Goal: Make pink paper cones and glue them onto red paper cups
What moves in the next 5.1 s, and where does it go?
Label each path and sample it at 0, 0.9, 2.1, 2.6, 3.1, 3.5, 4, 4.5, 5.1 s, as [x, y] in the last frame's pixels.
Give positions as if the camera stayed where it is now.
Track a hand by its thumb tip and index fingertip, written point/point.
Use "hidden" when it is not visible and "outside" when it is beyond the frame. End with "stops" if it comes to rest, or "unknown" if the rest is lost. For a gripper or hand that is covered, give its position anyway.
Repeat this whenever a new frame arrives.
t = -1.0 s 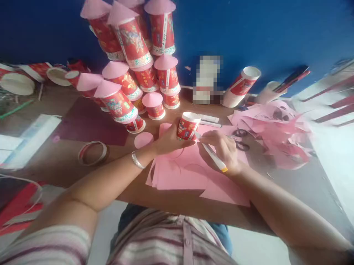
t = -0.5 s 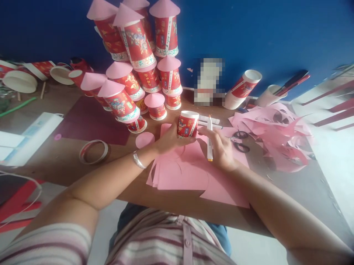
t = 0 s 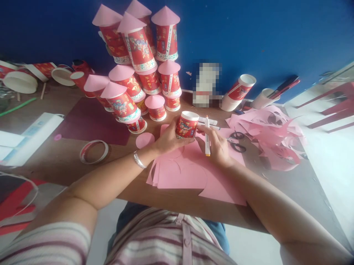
short red paper cup: [187, 125] [188, 130] [185, 136] [190, 140] stops
glue tube with yellow end: [207, 138] [211, 137] [217, 131] [215, 135] [235, 141] [237, 136] [222, 131] [213, 129] [206, 127]
left hand: [197, 140]/[190, 123] [198, 147]/[192, 124] [190, 143]/[191, 130] [183, 120]/[186, 119] [186, 123]/[189, 124] [187, 120]/[190, 120] [193, 123]/[194, 121] [193, 126]/[192, 123] [186, 122]/[190, 123]
right hand: [198, 137]/[196, 127] [201, 134]/[201, 124] [213, 130]/[207, 120] [205, 130]/[202, 120] [215, 125]/[214, 128] [219, 124]/[217, 125] [214, 126]/[212, 125] [216, 123]/[212, 123] [214, 128]/[209, 123]

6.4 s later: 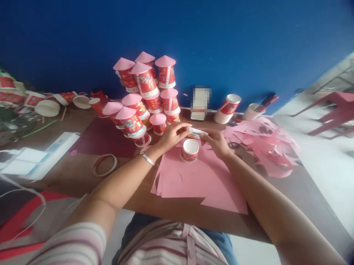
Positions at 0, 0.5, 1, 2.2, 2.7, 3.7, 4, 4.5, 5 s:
white glue stick: [197, 131] [199, 131] [203, 129] [197, 129] [199, 132] [198, 131] [199, 132] [200, 133] [221, 126]
left hand: [191, 131]/[192, 127] [188, 130]/[187, 130] [188, 136]/[189, 138] [194, 133]/[192, 127] [201, 136]/[198, 132] [200, 134]/[196, 132] [201, 135]/[196, 133] [201, 138]/[199, 125] [196, 159]/[195, 137]
right hand: [199, 133]/[196, 133] [203, 131]/[202, 131] [207, 129]/[204, 129] [204, 131]/[201, 125] [213, 126]/[211, 142] [208, 128]/[207, 132] [208, 128]/[209, 136] [214, 125]/[210, 129] [226, 122]/[225, 121]

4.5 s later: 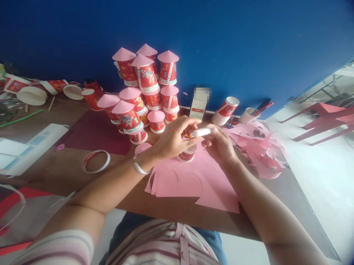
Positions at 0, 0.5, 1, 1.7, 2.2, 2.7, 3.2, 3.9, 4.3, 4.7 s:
white glue stick: [201, 132] [222, 126] [211, 139] [210, 140] [212, 142] [212, 142] [211, 143] [212, 146] [216, 138] [212, 141]
left hand: [201, 137]/[200, 124] [193, 159]/[193, 137] [194, 158]/[191, 143] [194, 158]/[192, 142] [194, 159]/[191, 143] [194, 159]/[189, 144] [194, 159]/[190, 144] [194, 160]/[190, 143] [192, 162]/[195, 140] [196, 162]/[191, 144]
right hand: [214, 125]/[209, 130] [226, 123]/[224, 122] [202, 140]/[208, 134] [199, 140]/[204, 142] [200, 141]/[205, 143] [200, 142]/[204, 144] [200, 143]/[204, 145] [202, 144]/[205, 147] [208, 134]/[211, 139] [200, 141]/[207, 144]

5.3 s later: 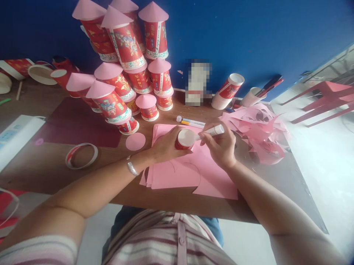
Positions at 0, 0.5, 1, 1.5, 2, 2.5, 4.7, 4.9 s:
white glue stick: [213, 131] [216, 126] [213, 126] [211, 126] [211, 124] [209, 125] [193, 118] [188, 123]
right hand: [197, 131]/[205, 133] [200, 126]/[208, 130] [198, 126]/[207, 130] [196, 124]/[206, 130] [194, 125]/[204, 129] [195, 127]/[203, 131] [178, 122]/[187, 124] [173, 128]/[184, 128]

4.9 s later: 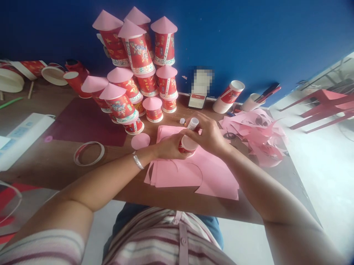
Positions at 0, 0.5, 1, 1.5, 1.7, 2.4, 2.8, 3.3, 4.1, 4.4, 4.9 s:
white glue stick: [192, 124] [190, 124] [188, 126] [208, 120] [210, 125] [214, 132] [211, 129] [197, 145] [194, 138] stops
left hand: [193, 154]/[193, 137] [193, 153]/[194, 141] [193, 153]/[194, 140] [195, 155]/[192, 141] [195, 154]/[192, 139] [193, 151]/[189, 137] [196, 155]/[191, 126] [199, 149]/[201, 141] [195, 145]/[193, 137] [196, 145]/[195, 136] [197, 145]/[196, 137]
right hand: [179, 128]/[189, 129] [176, 129]/[185, 129] [175, 130]/[183, 130] [200, 121]/[203, 121] [202, 125]/[205, 126] [202, 133]/[208, 131] [215, 124]/[212, 127] [210, 133]/[198, 141] [205, 140]/[201, 134] [204, 142]/[207, 138] [205, 143]/[206, 138]

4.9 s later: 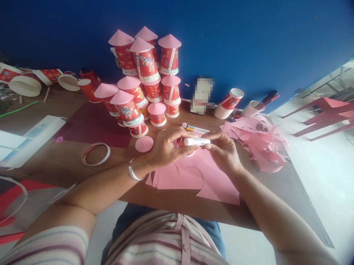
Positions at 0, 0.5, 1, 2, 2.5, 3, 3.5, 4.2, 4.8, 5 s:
white glue stick: [196, 141] [216, 120] [206, 126] [204, 128] [199, 128] stops
small white glue cap: [185, 125] [185, 125] [185, 125] [195, 125] hidden hidden hidden hidden hidden hidden
pink paper cone: [144, 144] [144, 144] [144, 144] [144, 144] [144, 144] [144, 144] [146, 143] [147, 149] [145, 153] [144, 147]
left hand: [198, 148]/[197, 140] [184, 128]/[185, 120] [183, 126]/[187, 124] [199, 128]/[193, 123] [183, 130]/[184, 126] [152, 149]/[160, 137] [141, 150]/[148, 143] [143, 156]/[150, 144] [140, 157]/[143, 154] [143, 152]/[144, 148]
right hand: [205, 145]/[207, 141] [219, 126]/[221, 128] [210, 129]/[213, 131] [208, 130]/[208, 131] [205, 135]/[201, 133] [203, 138]/[199, 136] stops

